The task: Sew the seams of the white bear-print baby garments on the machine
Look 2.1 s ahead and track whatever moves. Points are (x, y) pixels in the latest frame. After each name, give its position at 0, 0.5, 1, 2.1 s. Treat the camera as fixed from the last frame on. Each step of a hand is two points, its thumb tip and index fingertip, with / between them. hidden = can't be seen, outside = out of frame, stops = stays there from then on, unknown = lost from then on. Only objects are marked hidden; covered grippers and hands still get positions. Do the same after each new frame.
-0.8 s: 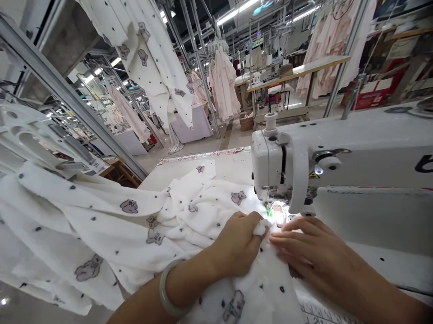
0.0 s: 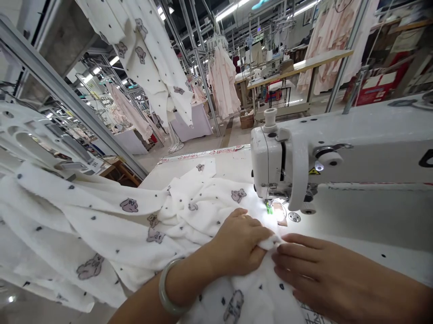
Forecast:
left hand: (262, 245)/(267, 248) (262, 249)/(266, 248) (258, 228)/(266, 227) (265, 233)/(268, 231)
right hand: (292, 279)/(273, 282) (300, 286)/(275, 287) (295, 256)/(276, 258) (288, 252)/(277, 259)

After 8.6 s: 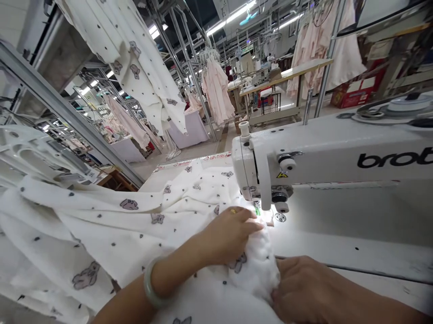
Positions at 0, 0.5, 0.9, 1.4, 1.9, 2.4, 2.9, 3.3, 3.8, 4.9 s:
left hand: (244, 229)/(261, 230) (251, 232)/(264, 221) (248, 233)/(263, 229) (240, 219)/(235, 221) (231, 223)/(229, 227) (241, 229)/(259, 226) (237, 217)/(255, 218) (250, 240)/(262, 229) (245, 226)/(255, 220) (247, 233)/(254, 225)

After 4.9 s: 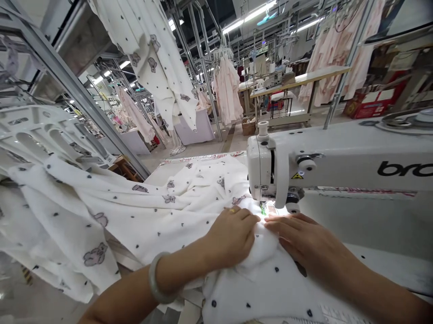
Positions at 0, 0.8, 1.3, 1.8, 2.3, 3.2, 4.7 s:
white bear-print garment: (196, 209) (187, 207) (195, 208) (194, 209) (195, 209) (195, 204) (190, 203)
left hand: (252, 230)/(259, 224) (246, 226)/(246, 231) (264, 234)/(256, 219) (256, 233)/(261, 233) (255, 235)/(268, 233) (255, 226)/(260, 229) (239, 228)/(252, 220)
right hand: (279, 230)/(265, 226) (271, 258)/(272, 261) (280, 236)/(271, 241) (281, 236)/(274, 243) (282, 235)/(276, 239) (278, 234)/(263, 223) (285, 278)/(269, 276)

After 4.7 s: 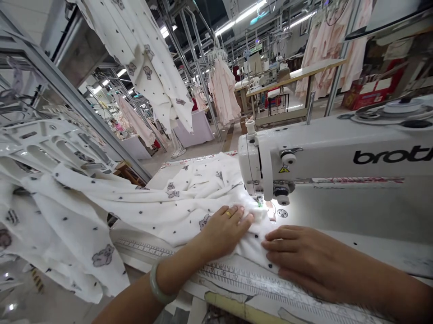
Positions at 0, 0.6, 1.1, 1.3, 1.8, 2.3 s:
left hand: (238, 224)/(250, 216) (262, 254)/(270, 234) (258, 231)/(264, 221) (258, 228)/(263, 219) (260, 236)/(259, 239) (259, 228)/(262, 229)
right hand: (279, 266)/(265, 266) (281, 274)/(283, 283) (276, 256)/(263, 250) (274, 252)/(263, 246) (272, 251)/(277, 258) (270, 243)/(274, 243)

